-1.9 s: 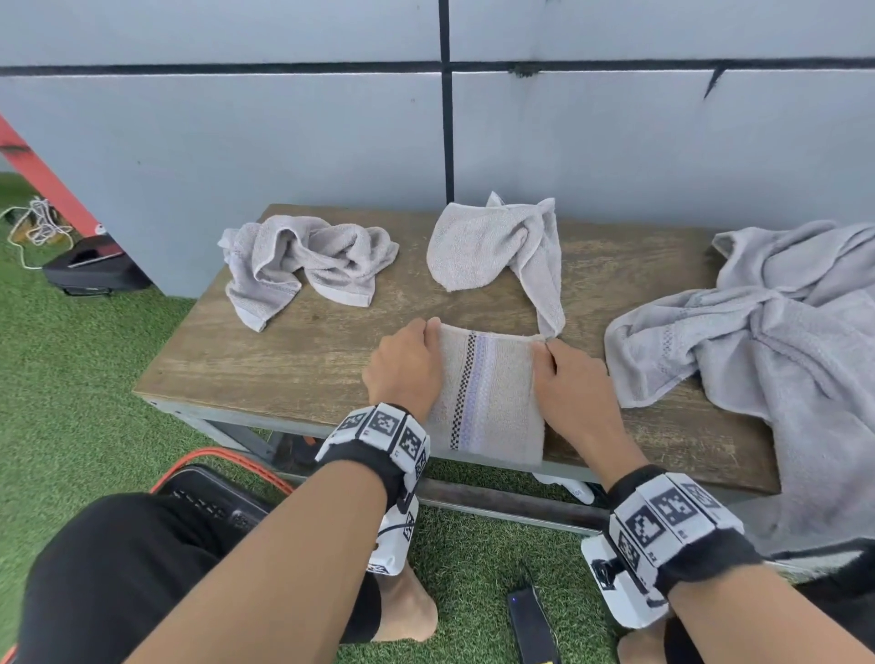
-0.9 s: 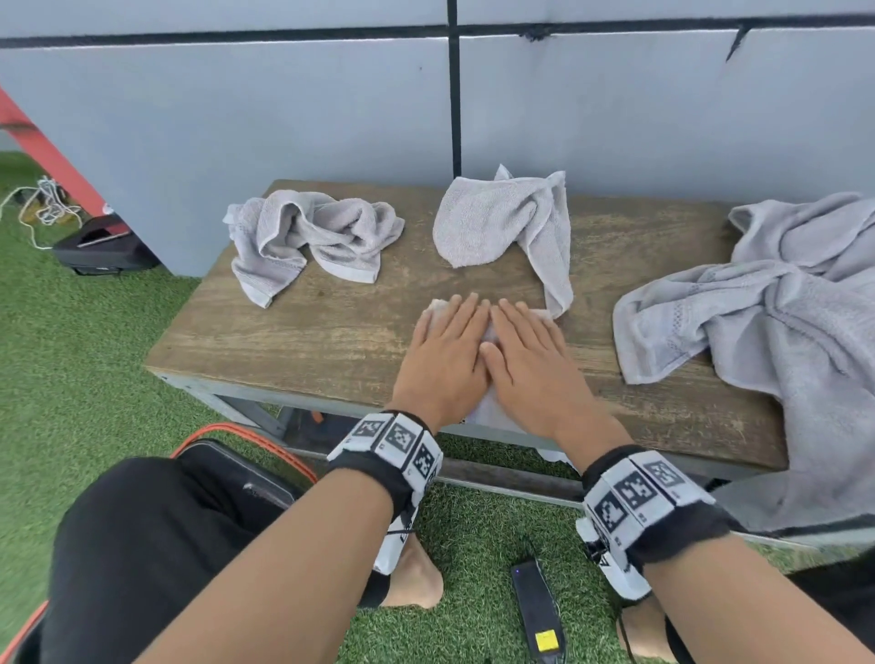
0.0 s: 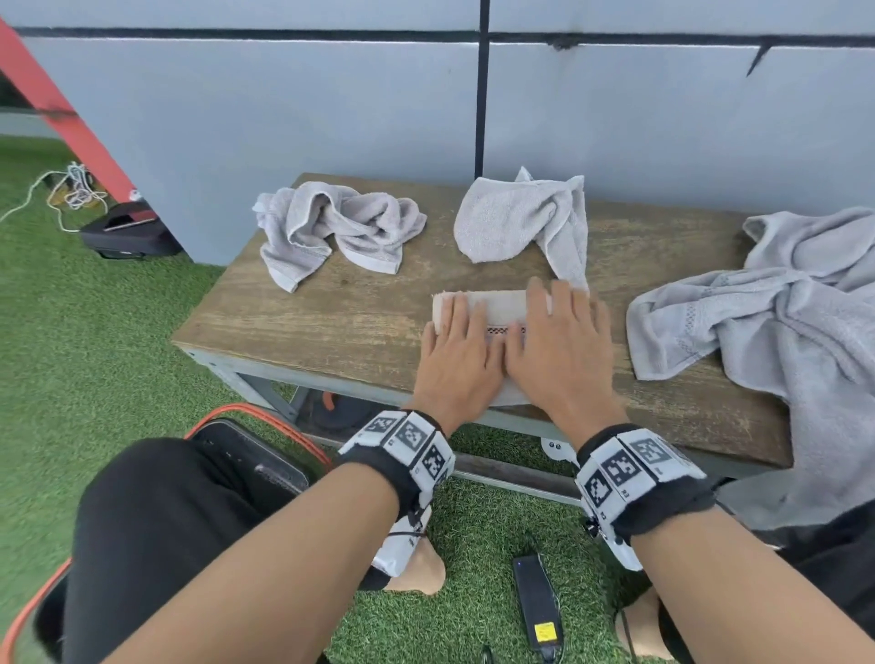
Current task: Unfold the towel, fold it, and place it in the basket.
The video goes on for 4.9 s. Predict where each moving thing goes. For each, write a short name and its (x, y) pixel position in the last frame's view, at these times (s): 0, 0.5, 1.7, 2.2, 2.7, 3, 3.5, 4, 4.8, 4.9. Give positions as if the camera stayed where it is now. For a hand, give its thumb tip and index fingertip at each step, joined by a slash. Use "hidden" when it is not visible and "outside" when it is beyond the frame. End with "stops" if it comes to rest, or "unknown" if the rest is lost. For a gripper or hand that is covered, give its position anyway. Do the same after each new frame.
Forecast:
small grey towel with checkered stripe: (500, 342) (486, 347) (309, 294) (69, 386) (41, 576) (123, 598) (166, 585) (184, 579) (161, 571) (157, 572)
left hand: (497, 332)/(478, 296) (466, 333)/(429, 298) (285, 282)/(270, 253) (36, 382)/(27, 388) (3, 596)/outside (98, 613)/(104, 606) (145, 601)/(162, 599) (177, 597)/(185, 608) (148, 539)/(154, 544) (129, 516)/(140, 518)
right hand: (517, 327)/(538, 299) (513, 338)/(524, 299) (400, 270)/(427, 262) (186, 351)/(200, 324) (104, 520)/(131, 439) (143, 564)/(154, 543) (181, 566)/(187, 576) (214, 552)/(226, 547) (182, 536)/(194, 531) (150, 519)/(168, 512)

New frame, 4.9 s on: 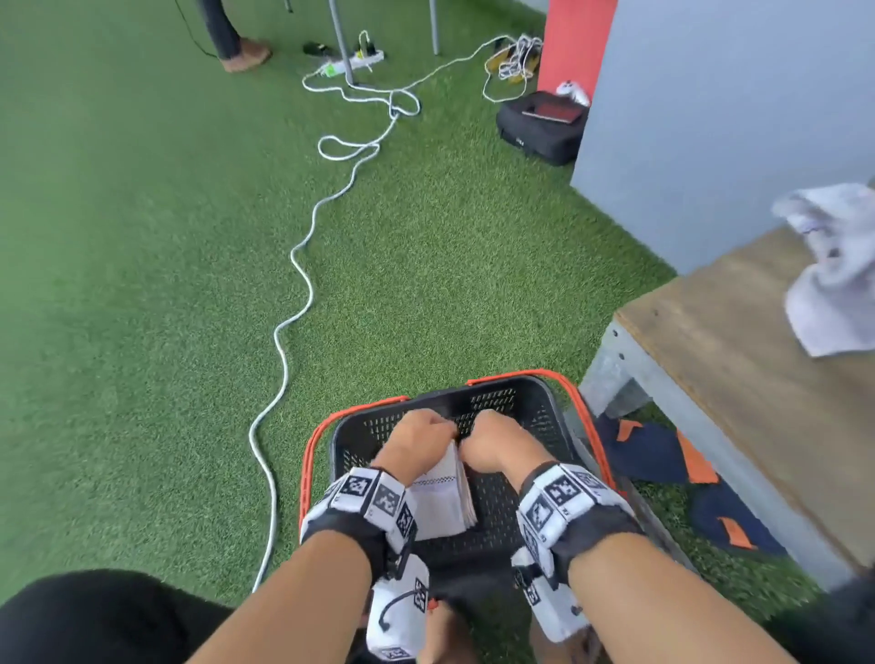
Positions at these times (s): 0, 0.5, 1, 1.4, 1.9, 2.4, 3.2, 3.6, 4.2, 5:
small grey towel with checkered stripe: (834, 267) (834, 267) (834, 267) (832, 301) outside outside (853, 426) (840, 420) (819, 460) outside
left hand: (448, 428)/(454, 438) (642, 355)/(647, 366) (820, 376)/(834, 390) (826, 368)/(807, 345) outside outside outside outside outside unknown
right hand: (461, 449)/(469, 446) (671, 390)/(665, 376) (823, 403)/(812, 367) outside/(852, 385) outside unknown

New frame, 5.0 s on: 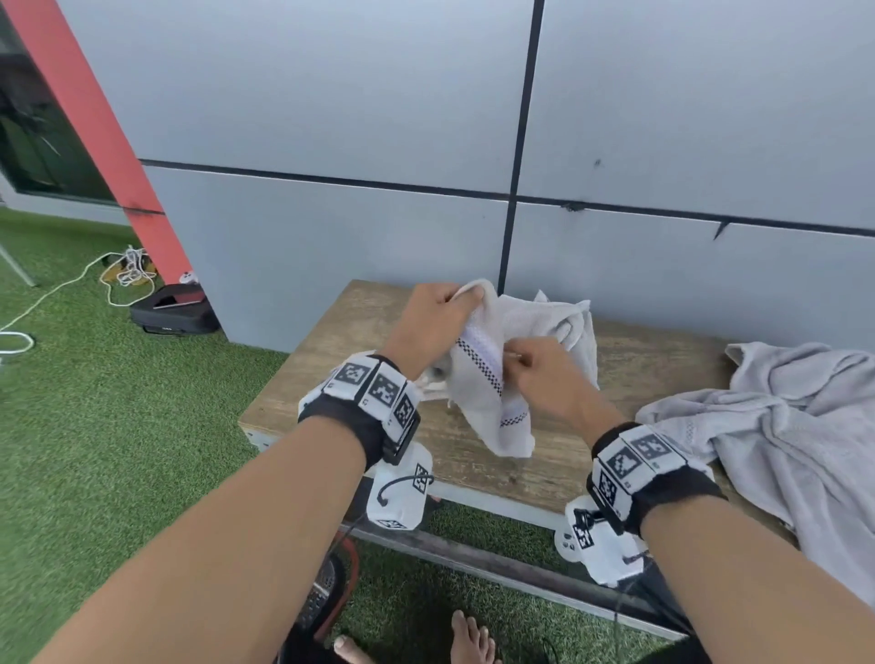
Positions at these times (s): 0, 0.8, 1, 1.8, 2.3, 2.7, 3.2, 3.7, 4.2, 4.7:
small grey towel with checkered stripe: (485, 370) (455, 414) (463, 418) (476, 419) (468, 369) (441, 216) (440, 184) (441, 237) (442, 193) (439, 208)
left hand: (479, 292)/(454, 311) (426, 417)/(414, 440) (441, 428)/(424, 451) (441, 417)/(422, 431) (443, 359)/(424, 382) (369, 175)/(367, 189) (373, 125)/(387, 139) (384, 155)/(401, 170) (368, 134)/(380, 144) (372, 144)/(371, 164)
right hand: (504, 356)/(503, 382) (483, 418)/(486, 433) (487, 412)/(488, 427) (505, 399)/(509, 418) (473, 349)/(480, 365) (507, 161)/(503, 171) (516, 128)/(506, 138) (510, 185)/(504, 190) (512, 132)/(505, 131) (521, 139)/(516, 152)

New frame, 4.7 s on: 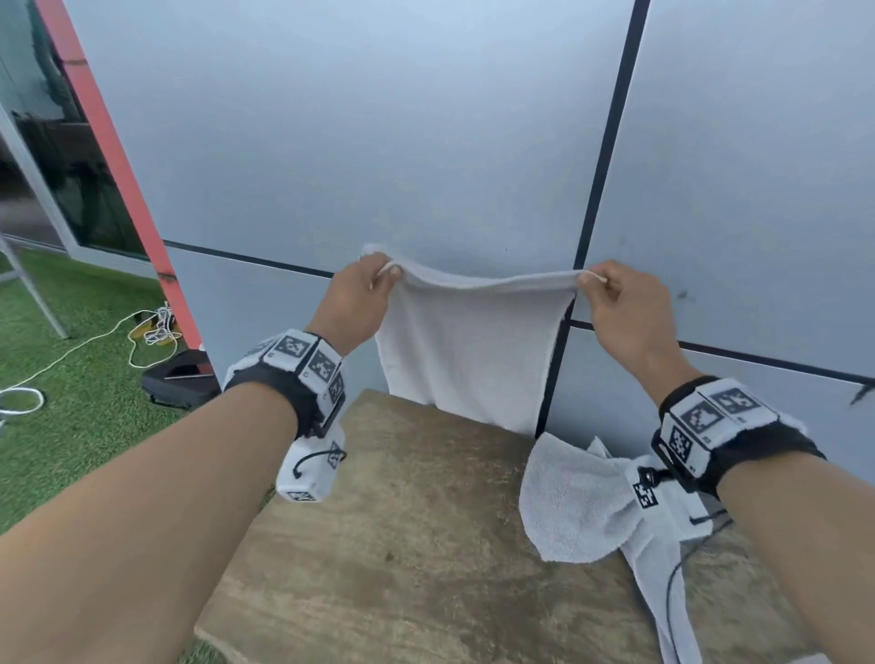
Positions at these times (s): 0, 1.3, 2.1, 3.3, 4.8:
small grey towel with checkered stripe: (472, 342) (422, 578) (445, 657) outside (437, 617)
left hand: (393, 265)/(390, 287) (264, 583)/(213, 628) (301, 643)/(311, 660) (298, 636)/(307, 654) (345, 516)/(337, 518)
right hand: (586, 271)/(577, 282) (551, 637)/outside (586, 637)/outside (618, 626)/(601, 648) (496, 485)/(497, 489)

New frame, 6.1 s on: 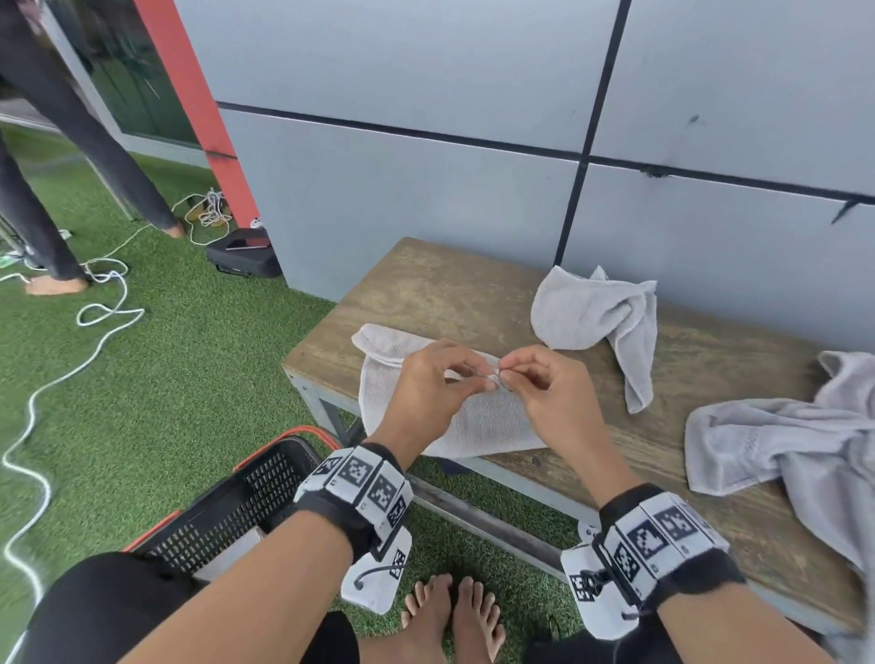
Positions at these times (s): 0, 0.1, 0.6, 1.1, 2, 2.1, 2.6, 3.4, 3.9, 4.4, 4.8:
small grey towel with checkered stripe: (458, 400) (459, 400) (459, 400) (461, 401) (483, 407) (482, 407) (482, 408) (490, 406) (493, 394) (495, 395) (503, 398)
left hand: (494, 385)/(490, 376) (496, 385)/(491, 375) (497, 380)/(492, 378) (499, 377)/(495, 372) (487, 369)/(489, 361) (487, 367)/(487, 361) (502, 357)/(504, 361) (473, 381)/(460, 391) (414, 364)/(411, 367) (402, 374)/(395, 375) (377, 365)/(374, 375)
right hand: (501, 378)/(500, 370) (502, 378)/(501, 370) (505, 377)/(505, 366) (497, 373)/(497, 359) (509, 356)/(514, 341) (509, 356)/(515, 340) (512, 362)/(514, 342) (531, 335)/(536, 322) (570, 291)/(578, 278) (597, 293)/(607, 284) (617, 295)/(625, 287)

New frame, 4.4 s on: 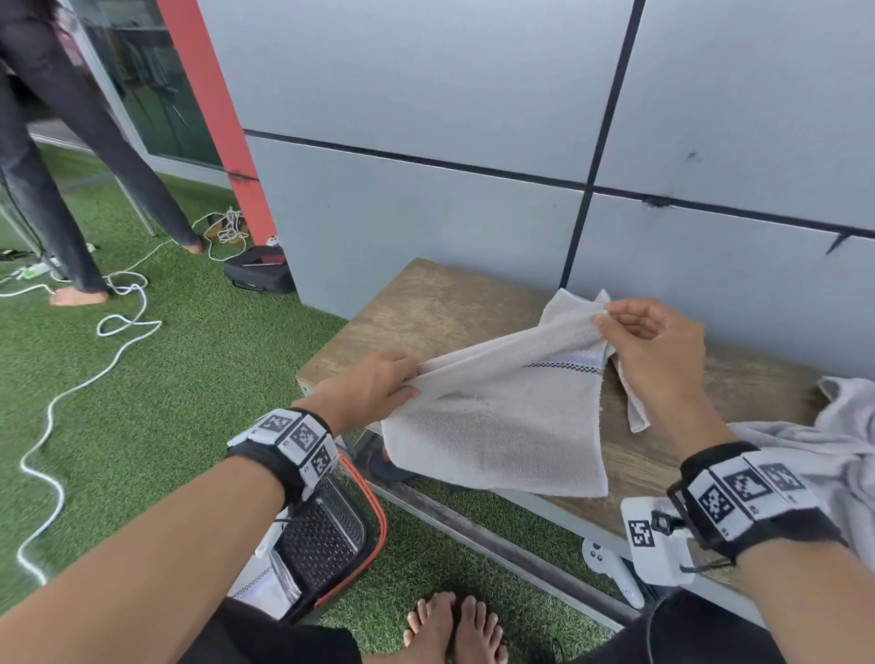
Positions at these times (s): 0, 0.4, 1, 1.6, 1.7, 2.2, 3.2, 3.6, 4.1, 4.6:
small grey towel with checkered stripe: (502, 411) (509, 413) (512, 423) (498, 372) (486, 331) (459, 315) (458, 391) (459, 396) (457, 407) (471, 367)
left hand: (413, 388)/(406, 389) (390, 380)/(386, 388) (398, 381)/(394, 381) (372, 282)/(368, 280) (364, 235)/(355, 238) (345, 322)/(341, 330) (370, 347)/(362, 356) (375, 353)/(366, 363) (369, 368)/(364, 368) (375, 319)/(369, 320)
right hand: (600, 316)/(609, 308) (619, 318)/(627, 311) (624, 331)/(632, 325) (616, 256)/(610, 251) (617, 219)/(612, 216) (586, 313)/(579, 310) (546, 341)/(544, 347) (539, 357)/(537, 363) (537, 369)/(537, 371) (578, 333)/(567, 336)

